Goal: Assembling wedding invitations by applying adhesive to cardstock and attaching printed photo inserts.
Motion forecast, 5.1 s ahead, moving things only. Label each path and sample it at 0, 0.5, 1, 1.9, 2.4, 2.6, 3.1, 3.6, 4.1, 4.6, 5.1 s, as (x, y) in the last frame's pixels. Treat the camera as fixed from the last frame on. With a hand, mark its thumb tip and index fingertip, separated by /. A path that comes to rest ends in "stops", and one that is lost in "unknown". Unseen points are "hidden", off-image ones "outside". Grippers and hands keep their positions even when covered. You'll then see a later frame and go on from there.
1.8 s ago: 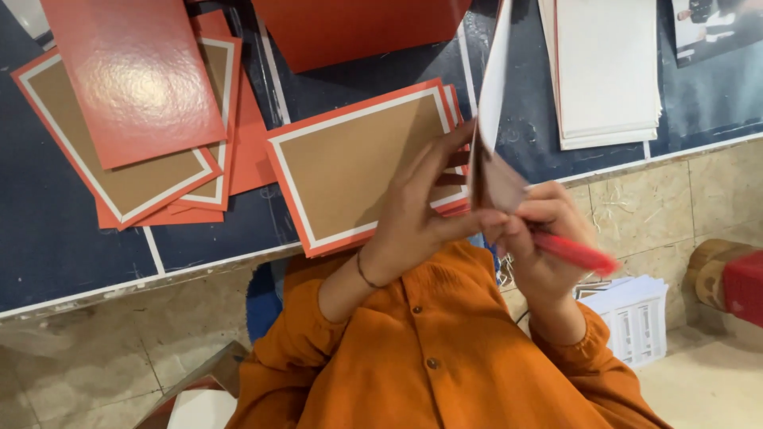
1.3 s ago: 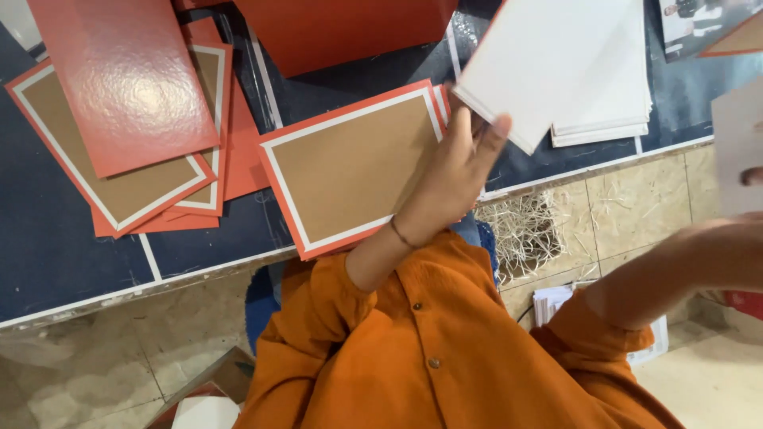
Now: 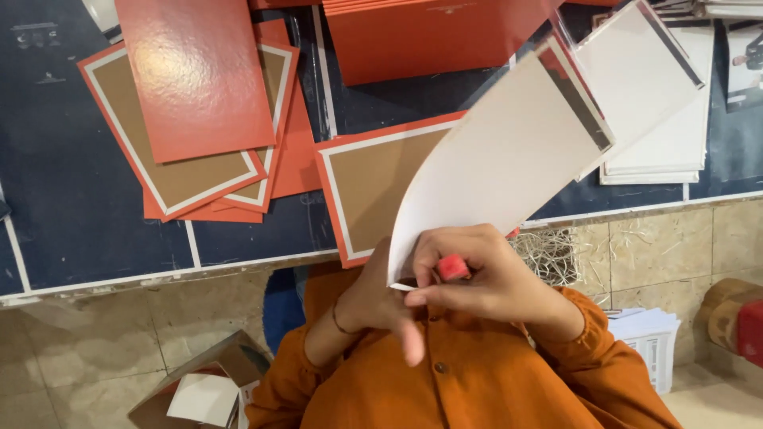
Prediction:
red craft knife: (453, 268) (753, 230) (643, 258) (422, 315) (525, 294) (735, 224) (732, 241) (632, 231) (585, 230) (679, 289) (667, 205)
folded wedding photo insert: (501, 161) (437, 202) (248, 135) (450, 147) (417, 162) (371, 179) (397, 319) (382, 243) (421, 269) (493, 310) (479, 258)
orange cover board with brown centre: (387, 191) (387, 191) (387, 191) (387, 191) (387, 191) (387, 191) (387, 191) (387, 191) (387, 191) (415, 185) (421, 156)
thin white tape backing strip: (403, 287) (612, 199) hidden hidden hidden hidden hidden hidden hidden hidden hidden
thin white tape backing strip: hidden hidden hidden hidden (472, 244) (605, 207) (672, 199) hidden hidden hidden hidden
left hand: (419, 352)/(438, 269) (359, 221)/(352, 249) (170, 206)/(168, 190) (382, 217)/(381, 245) (334, 212)/(331, 246) (276, 213)/(277, 238) (209, 352)/(255, 303) (343, 291)/(333, 282) (339, 271)/(305, 250) (450, 217)/(401, 137) (300, 200)/(363, 206)
right hand: (411, 305)/(432, 290) (694, 206)/(694, 209) unknown

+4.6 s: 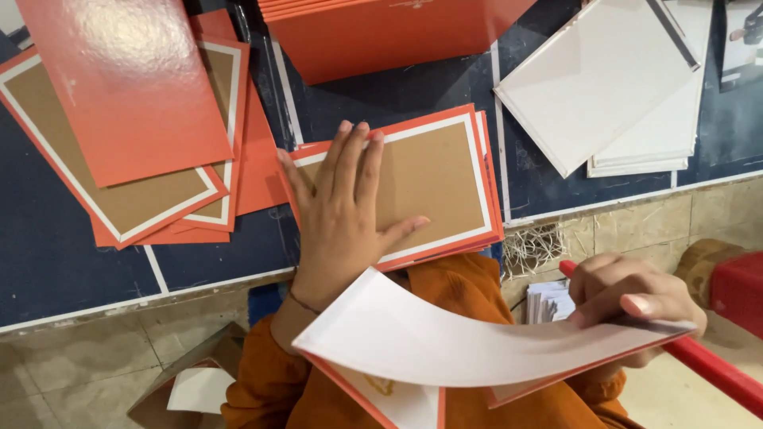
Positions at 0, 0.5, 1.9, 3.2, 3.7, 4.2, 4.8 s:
red craft knife: (680, 346) (681, 255) (501, 211) (518, 198) (515, 197) (503, 200) (528, 179)
folded wedding photo insert: (477, 346) (463, 296) (393, 215) (404, 207) stops
orange cover board with brown centre: (393, 191) (401, 160) (397, 195) stops
left hand: (433, 221)/(376, 137) (250, 255)/(332, 234) (314, 234)/(299, 248) (322, 210)/(310, 234) stops
right hand: (615, 341)/(634, 299) (595, 227)/(585, 215) (481, 188)/(486, 156) (492, 182)/(495, 154) (493, 179)/(496, 149) (490, 184)/(489, 150) (492, 186)/(497, 152)

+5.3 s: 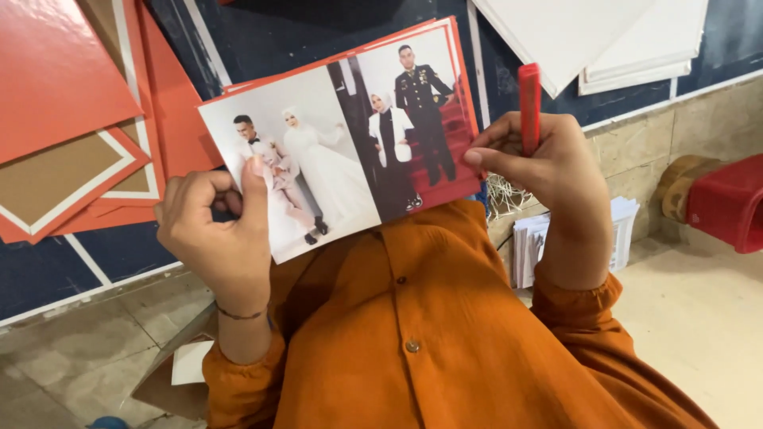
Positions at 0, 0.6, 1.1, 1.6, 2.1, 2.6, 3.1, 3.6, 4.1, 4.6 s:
red craft knife: (529, 110) (504, 117) (500, 114) (461, 115) (437, 21) (425, 70) (373, 173) (266, 182) (305, 121) (391, 108)
folded wedding photo insert: (346, 143) (348, 144) (346, 140) (340, 143) (346, 142) (332, 136) (314, 156) (319, 159) (319, 159) (327, 151)
left hand: (251, 161)/(242, 195) (254, 159)/(240, 194) (246, 147)/(218, 168) (237, 147)/(224, 163) (239, 152)/(231, 168) (222, 147)/(217, 176) (250, 170)/(237, 184) (305, 223)/(246, 221) (235, 197)/(227, 182) (241, 112)/(200, 107)
right hand: (470, 157)/(477, 149) (465, 158)/(482, 158) (474, 149)/(500, 146) (466, 147)/(461, 93) (467, 25)/(428, 6) (449, 87)/(418, 61) (380, 174)/(325, 169) (262, 178)/(212, 168) (301, 122)/(245, 116) (388, 104)/(333, 77)

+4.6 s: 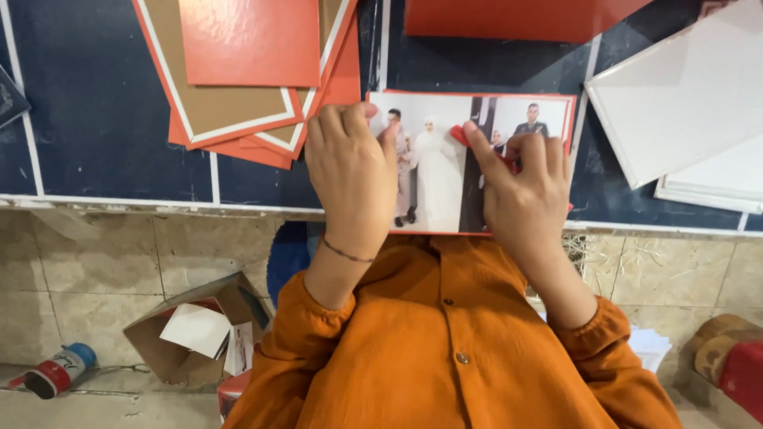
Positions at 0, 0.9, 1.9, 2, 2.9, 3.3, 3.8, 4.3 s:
red craft knife: (501, 161) (491, 164) (484, 162) (482, 162) (483, 153) (482, 150) (492, 117) (503, 122)
folded wedding photo insert: (467, 164) (479, 153) (462, 154) (462, 153) (454, 164) (450, 160) (466, 178) (466, 160)
orange cover board with brown centre: (467, 164) (467, 164) (467, 164) (467, 164) (467, 164) (467, 164) (425, 164) (463, 159)
left hand: (392, 125)/(372, 110) (385, 123)/(364, 107) (369, 110)/(361, 109) (372, 111)/(362, 106) (387, 159)/(366, 141) (382, 156)/(373, 135) (446, 176)/(445, 184) (387, 168)/(386, 192)
right hand: (496, 158)/(469, 125) (485, 161)/(457, 131) (481, 161)/(450, 132) (481, 162)/(449, 133) (476, 156)/(453, 135) (484, 156)/(454, 128) (503, 142)/(491, 101) (519, 137)/(503, 102)

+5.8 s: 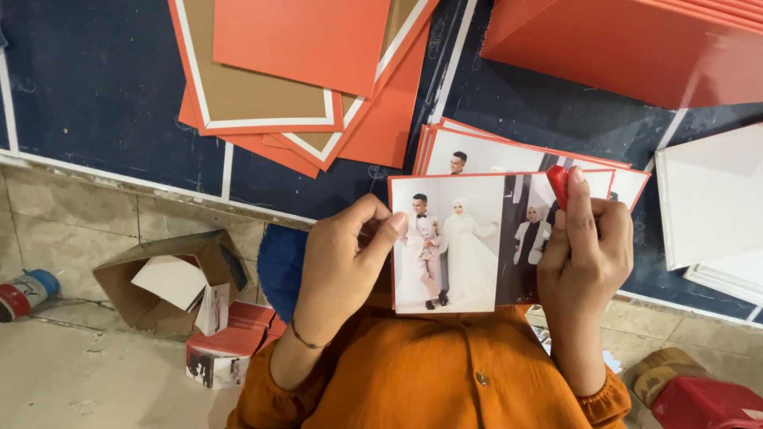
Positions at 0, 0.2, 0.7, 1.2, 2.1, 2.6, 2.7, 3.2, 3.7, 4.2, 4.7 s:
red craft knife: (563, 191) (563, 190) (561, 185) (573, 175) (566, 256) (563, 295) (562, 302) (621, 319) (624, 323) (632, 314) (657, 286)
folded wedding photo insert: (498, 241) (499, 238) (497, 238) (502, 229) (631, 289) (542, 215) (589, 211) (708, 240) (718, 245) (716, 227) (669, 192)
orange cover board with brown centre: (498, 240) (499, 236) (497, 238) (502, 240) (469, 224) (481, 202) (471, 193) (494, 201) stops
left hand: (401, 219)/(388, 234) (402, 219)/(388, 234) (403, 219)/(380, 235) (413, 192)/(382, 200) (555, 273)/(585, 251) (447, 185)/(510, 169) (467, 209)/(502, 192) (553, 254)/(580, 192) (554, 258)/(580, 195) (558, 261)/(584, 194) (560, 262)/(585, 194)
right hand: (569, 210)/(572, 171) (569, 208)/(573, 169) (567, 206)/(572, 168) (579, 197)/(590, 158) (562, 209)/(608, 180) (501, 289)/(577, 264) (535, 281)/(577, 274) (585, 288)/(601, 293) (618, 288)/(625, 288) (623, 281)/(626, 279) (624, 259)/(629, 262)

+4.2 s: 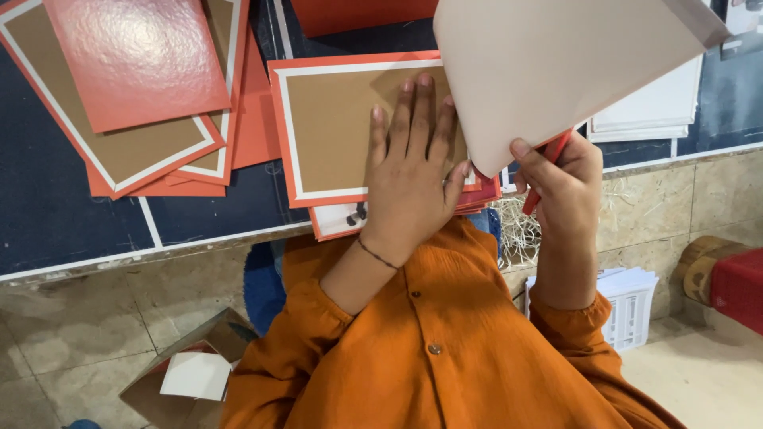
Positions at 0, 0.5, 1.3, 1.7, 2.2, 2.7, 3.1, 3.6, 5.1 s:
red craft knife: (546, 169) (550, 135) (560, 65) (554, 45) (552, 43) (558, 27) (559, 27) hidden (498, 53)
folded wedding photo insert: (554, 62) (508, 58) (448, 23) (440, 22) (429, 16) (428, 6) outside (388, 133) (385, 128)
orange cover board with brown centre: (373, 129) (372, 129) (378, 128) (380, 128) (379, 130) (377, 131) (378, 131) (403, 131) (385, 127)
left hand: (467, 160)/(446, 94) (467, 159)/(446, 93) (467, 162)/(448, 93) (464, 166)/(474, 128) (467, 167)/(481, 114) (467, 165)/(483, 115) (467, 166)/(484, 118) (372, 246)/(368, 243) (468, 50)/(466, 38)
right hand: (522, 146)/(524, 144) (515, 130)/(519, 130) (525, 76)/(545, 95) (517, 58)/(548, 85) (524, 55)/(556, 75) (543, 38)/(561, 49) (565, 50)/(552, 35) (476, 184)/(477, 174) (463, 71)/(465, 60)

